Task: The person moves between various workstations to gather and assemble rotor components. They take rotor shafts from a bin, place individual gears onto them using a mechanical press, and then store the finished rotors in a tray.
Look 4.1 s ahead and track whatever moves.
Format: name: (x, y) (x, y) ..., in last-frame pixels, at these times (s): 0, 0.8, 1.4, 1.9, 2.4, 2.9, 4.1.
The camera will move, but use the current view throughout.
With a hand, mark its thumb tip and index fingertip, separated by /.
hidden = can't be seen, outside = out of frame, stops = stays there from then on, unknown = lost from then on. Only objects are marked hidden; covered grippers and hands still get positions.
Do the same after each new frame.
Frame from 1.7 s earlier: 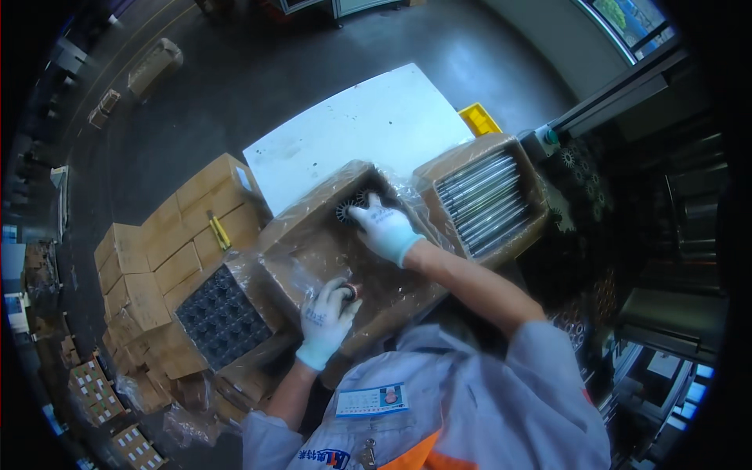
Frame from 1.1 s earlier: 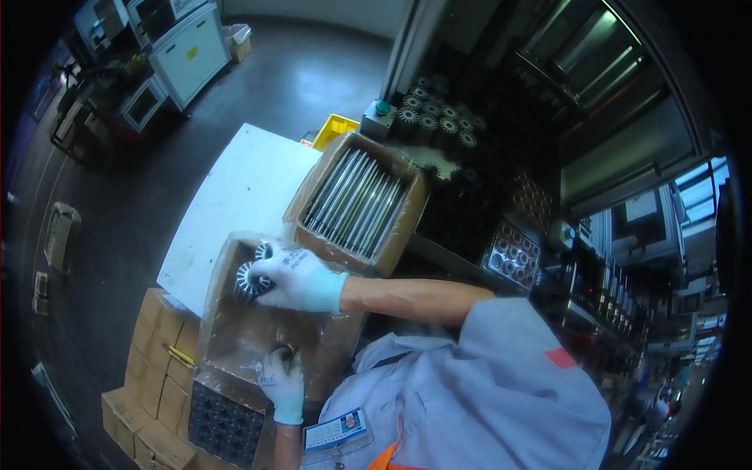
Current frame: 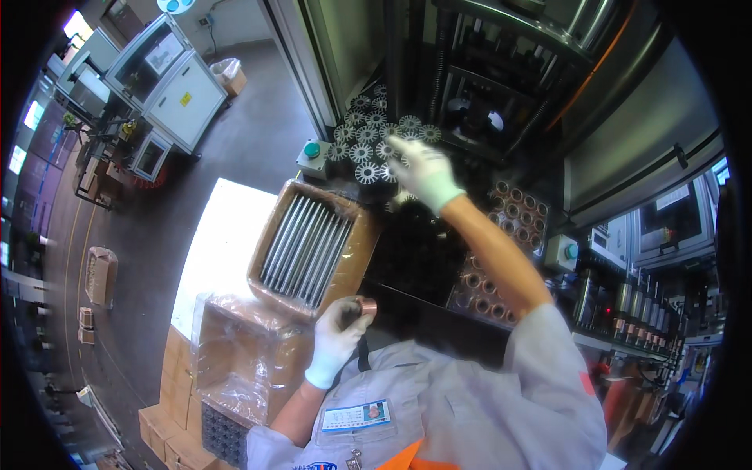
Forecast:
slotted steel rotor core: (367, 174) (367, 174) (367, 174) (367, 174) (367, 174) (367, 174) (366, 153)
copper commutator ring: (367, 308) (412, 201) hidden hidden (476, 125) (472, 120) hidden
steel rotor with shaft: hidden (484, 97) (562, 252) (603, 286) (587, 295) stops
left hand: (367, 318)/(360, 309) (408, 210)/(407, 206) (463, 124)/(462, 119) (461, 121)/(455, 111) (461, 140)/(469, 125) (313, 155)/(317, 142) (359, 174)/(348, 156)
right hand: (392, 165)/(392, 140) (467, 99)/(482, 94) (549, 261)/(570, 237) (595, 286)/(605, 290) (564, 307)/(574, 291) (385, 215)/(378, 206) (497, 93)/(496, 79)

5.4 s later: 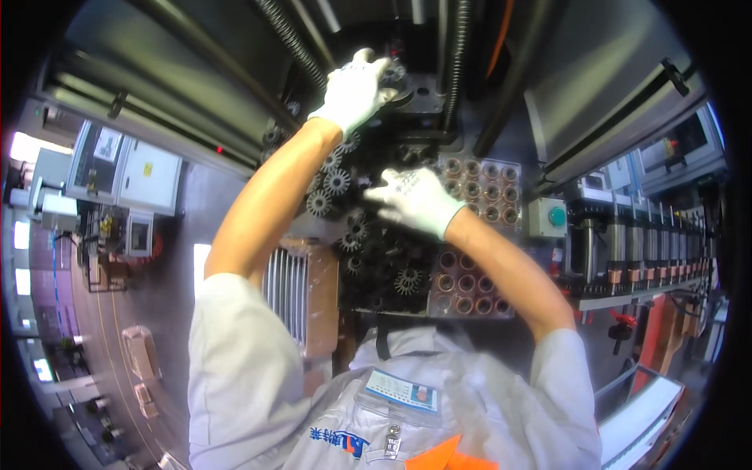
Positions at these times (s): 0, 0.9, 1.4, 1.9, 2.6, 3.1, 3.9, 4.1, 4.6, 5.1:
steel shaft: hidden (291, 276) (274, 285) (303, 161) outside (436, 13) (436, 13) hidden hidden hidden
red air gun with coiled hose: (630, 325) (630, 325) (630, 325) (630, 325) (630, 325) (630, 325) (634, 325) (626, 322) (648, 324) (634, 343)
black slotted end cap: hidden (403, 206) (398, 67) (397, 70) hidden hidden hidden hidden hidden hidden
left hand: (390, 89)/(384, 60) (297, 274)/(293, 261) (288, 302)/(291, 299) (333, 190)/(335, 180) outside (419, 166)/(426, 132) (444, 311)/(449, 298) (453, 306)/(454, 294) (451, 303)/(442, 298) (223, 368)/(229, 368)
right hand: (385, 213)/(373, 196) (408, 219)/(404, 211) (406, 67)/(405, 52) (418, 78)/(404, 70) (524, 253)/(520, 241) (563, 229)/(561, 209) (615, 321)/(630, 317) (620, 325)/(635, 311) (652, 324)/(652, 315) (633, 349)/(637, 342)

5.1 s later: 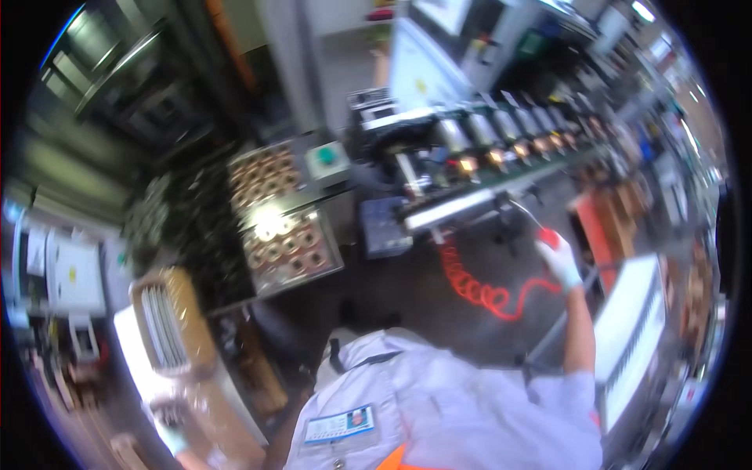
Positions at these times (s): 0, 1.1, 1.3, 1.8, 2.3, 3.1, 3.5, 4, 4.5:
copper commutator ring: hidden hidden hidden (488, 328) (406, 369) hidden hidden hidden hidden
red air gun with coiled hose: (546, 237) (636, 191) (647, 191) (644, 213) (570, 228) hidden hidden hidden hidden
plastic-lined cardboard box: (211, 423) (211, 423) (211, 423) (211, 423) (211, 423) (212, 418) (171, 415) (204, 421) (187, 416)
left hand: (160, 400)/(164, 399) (501, 306)/(502, 314) (492, 319)/(492, 324) (473, 329)/(472, 329) (390, 368)/(393, 361) (178, 371)/(184, 379) (146, 435)/(148, 433) (257, 459)/(257, 460) (174, 469)/(177, 461)
right hand: (549, 244)/(551, 236) (628, 191)/(627, 191) (640, 186)/(639, 193) (636, 213)/(634, 214) (558, 234)/(562, 224) (524, 193)/(521, 172) (407, 207)/(386, 186) (233, 412)/(213, 425) (188, 368)/(169, 367)

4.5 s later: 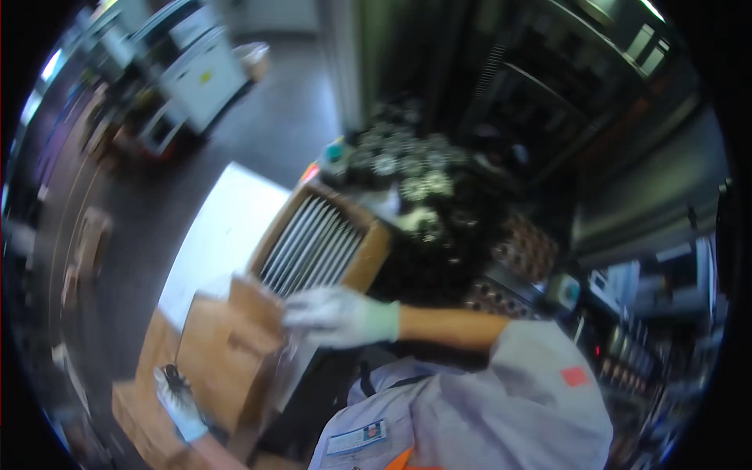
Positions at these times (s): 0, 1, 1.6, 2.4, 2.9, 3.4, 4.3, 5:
slotted steel rotor core: hidden (540, 262) (597, 327) hidden hidden hidden hidden hidden
slotted steel rotor core: (418, 191) (418, 191) (418, 191) (418, 191) (416, 193) (405, 183) (523, 116) (517, 128)
plastic-lined cardboard box: (233, 352) hidden hidden (311, 312) stops
left hand: (155, 375)/(165, 368) (501, 162)/(496, 157) (492, 159)/(487, 144) (332, 160)/(338, 149) (400, 205)/(413, 191) (388, 202)/(393, 182) (518, 128)/(517, 111) (509, 142)/(517, 116)
right hand: (313, 338)/(289, 319) (526, 272)/(545, 243) (589, 326)/(600, 332) (458, 219)/(461, 202) (462, 203)/(460, 186) (525, 178)/(526, 162) (515, 203)/(516, 191) (491, 197)/(493, 194)

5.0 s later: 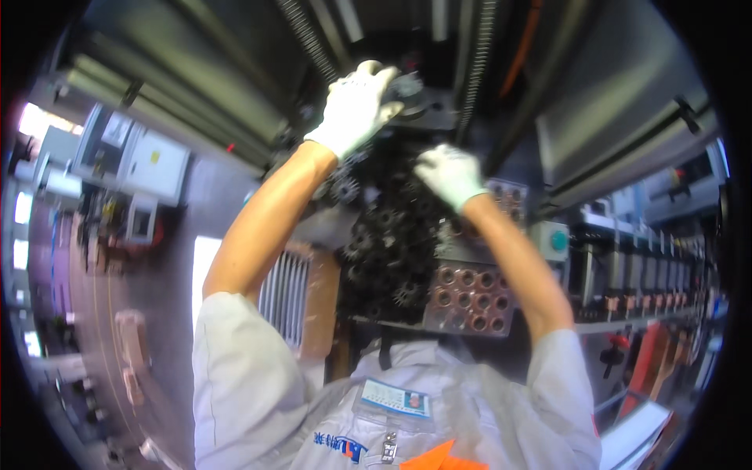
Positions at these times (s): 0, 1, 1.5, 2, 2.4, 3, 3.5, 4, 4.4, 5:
steel shaft: hidden (276, 278) (266, 240) (394, 10) outside (387, 8) (387, 8) hidden hidden hidden
left hand: (398, 107)/(392, 73) (286, 282)/(279, 276) (279, 255)/(280, 252) (418, 26)/(419, 32) outside (423, 220)/(432, 193) (497, 391)/(499, 370) (585, 418)/(588, 408) (630, 420)/(628, 417) (696, 341)/(694, 328)
right hand: (421, 169)/(425, 162) (432, 77)/(429, 63) (435, 96)/(414, 73) (529, 236)/(527, 217) (564, 312)/(565, 299) (606, 252)/(625, 229) (556, 347)/(555, 334) (574, 408)/(575, 399) (613, 413)/(615, 407) (670, 373)/(662, 376)

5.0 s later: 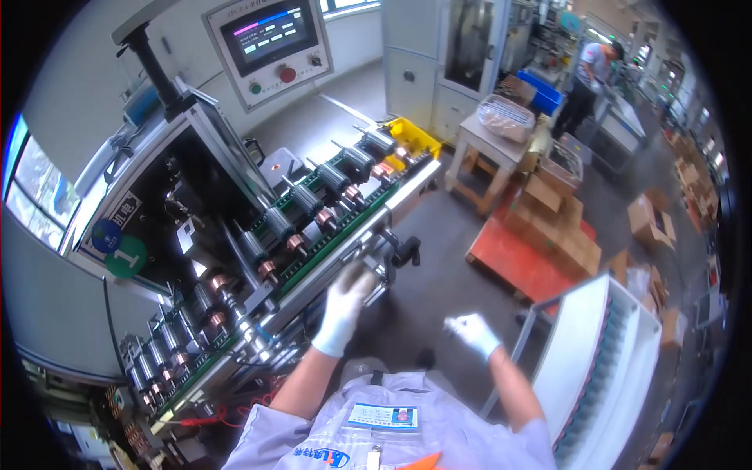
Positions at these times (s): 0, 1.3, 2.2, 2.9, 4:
pair of teal-slotted rotors: (320, 190) (323, 190) (339, 165) (489, 289) (611, 424)
pair of teal-slotted rotors: (368, 152) (368, 138) (355, 141) (464, 227) (582, 447)
left hand: (368, 277)/(360, 264) (310, 201)/(311, 213) (360, 171)/(345, 174) (517, 267)/(479, 285) (608, 424)/(594, 434)
right hand: (447, 322)/(449, 333) (377, 145)/(377, 155) (364, 162)/(347, 160) (498, 222)/(453, 266) (581, 458)/(579, 450)

